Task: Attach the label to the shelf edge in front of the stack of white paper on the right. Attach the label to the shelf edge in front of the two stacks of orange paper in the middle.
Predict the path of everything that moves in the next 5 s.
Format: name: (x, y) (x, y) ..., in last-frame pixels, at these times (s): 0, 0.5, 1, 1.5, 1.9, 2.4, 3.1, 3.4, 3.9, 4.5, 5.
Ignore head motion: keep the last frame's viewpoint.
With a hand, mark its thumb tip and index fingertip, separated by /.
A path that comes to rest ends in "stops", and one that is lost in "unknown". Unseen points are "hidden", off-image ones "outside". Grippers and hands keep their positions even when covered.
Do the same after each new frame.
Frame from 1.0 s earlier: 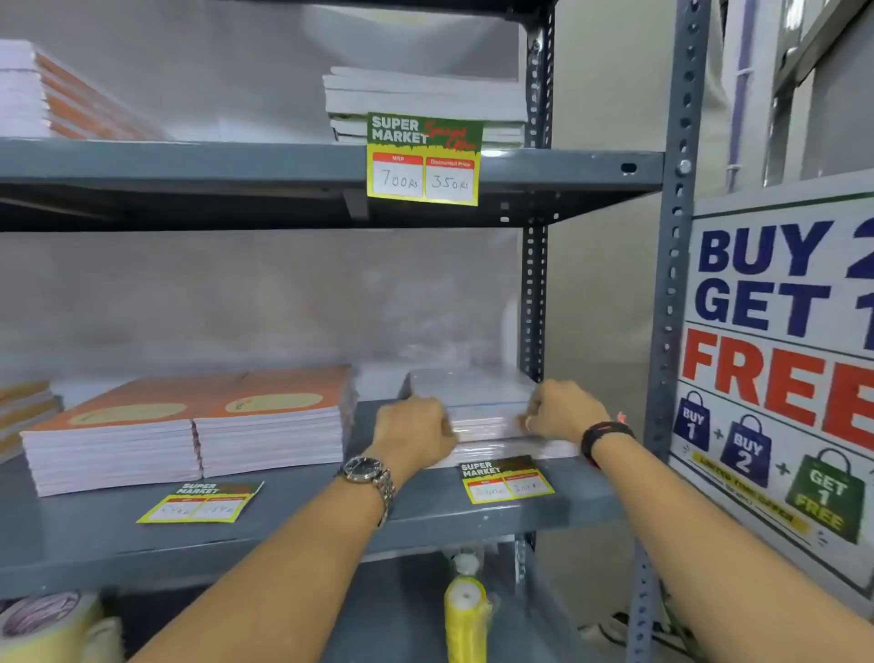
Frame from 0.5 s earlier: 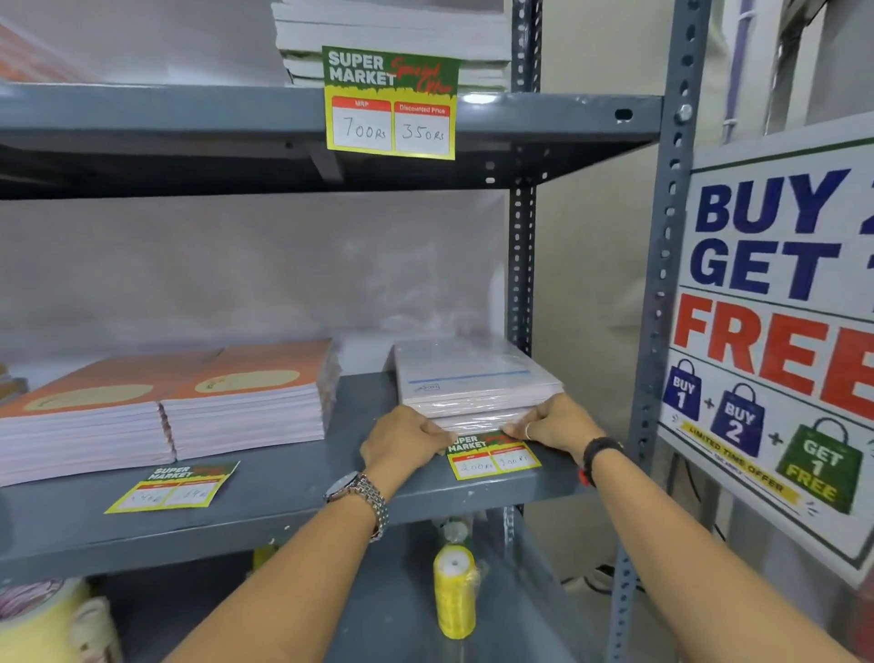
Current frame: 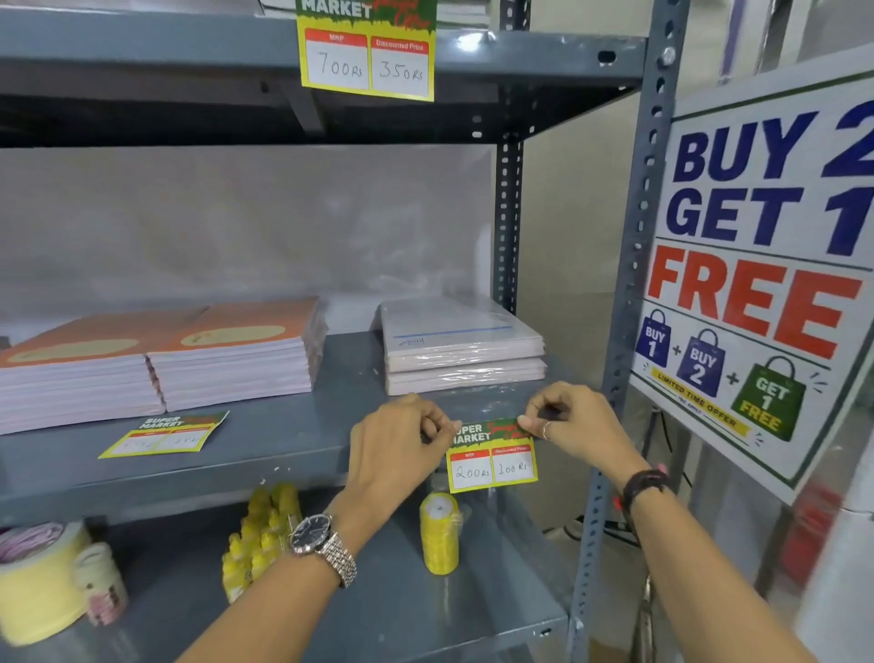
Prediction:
green and yellow price label (246/164 Rs): (164, 435) (164, 435) (164, 435) (164, 435) (164, 435) (188, 436) (154, 435) (82, 493) (76, 521) (73, 524) (86, 519)
left hand: (459, 414)/(440, 427) (461, 428)/(441, 439) (471, 427)/(479, 406) (469, 436)/(475, 409) (464, 431)/(477, 406) (181, 409)/(157, 407) (130, 409)/(140, 427) (58, 463)/(49, 471) (60, 498)/(45, 509) (80, 483)/(98, 472) (78, 490)/(95, 475)
right hand: (519, 423)/(529, 426) (521, 426)/(530, 429) (488, 431)/(487, 397) (483, 445)/(488, 400) (487, 440)/(491, 399) (246, 432)/(284, 409) (207, 403)/(222, 413) (186, 444)/(174, 452) (170, 477)/(159, 481) (94, 488)/(158, 449) (171, 497)/(163, 452)

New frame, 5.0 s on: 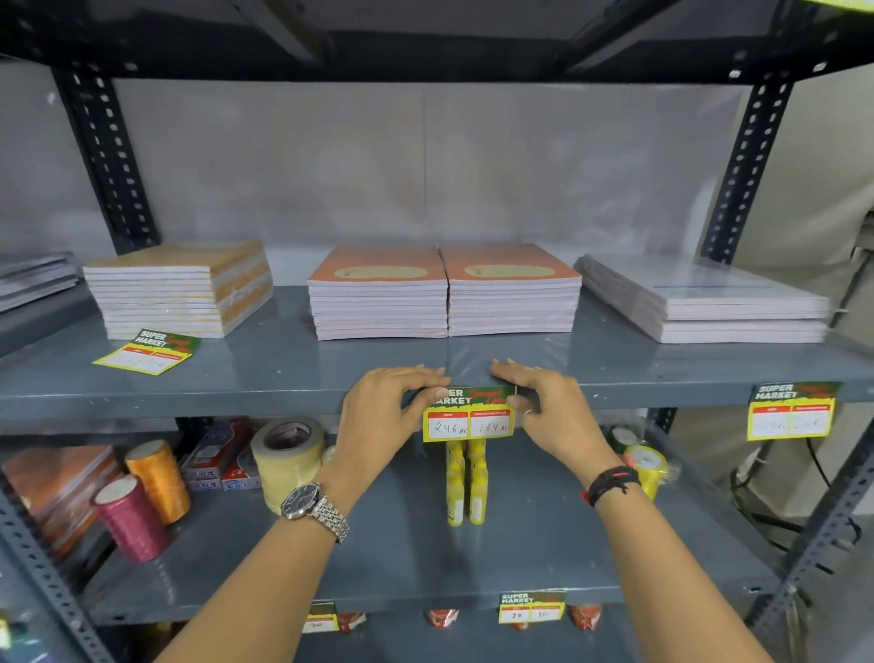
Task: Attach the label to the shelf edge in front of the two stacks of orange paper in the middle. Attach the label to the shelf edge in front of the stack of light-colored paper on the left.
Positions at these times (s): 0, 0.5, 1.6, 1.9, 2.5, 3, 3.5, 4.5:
green and yellow price label (246/164 Rs): (468, 414) (463, 411) (410, 417) stops
green and yellow price label (160/80 Rs): (146, 353) (146, 353) (156, 352) (141, 351) (79, 433) (84, 432) (98, 429) (80, 430)
left hand: (446, 390)/(448, 379) (445, 387)/(446, 378) (112, 335)/(130, 338) (105, 323)/(126, 323) (34, 397)/(45, 394) (45, 395)/(49, 393) (54, 391)/(72, 379) (45, 383)/(65, 372)
right hand: (508, 407)/(491, 368) (462, 398)/(487, 359) (174, 335)/(202, 344) (164, 334)/(173, 345) (113, 400)/(116, 400) (92, 403)/(124, 379) (124, 405)/(122, 365) (72, 401)/(120, 353)

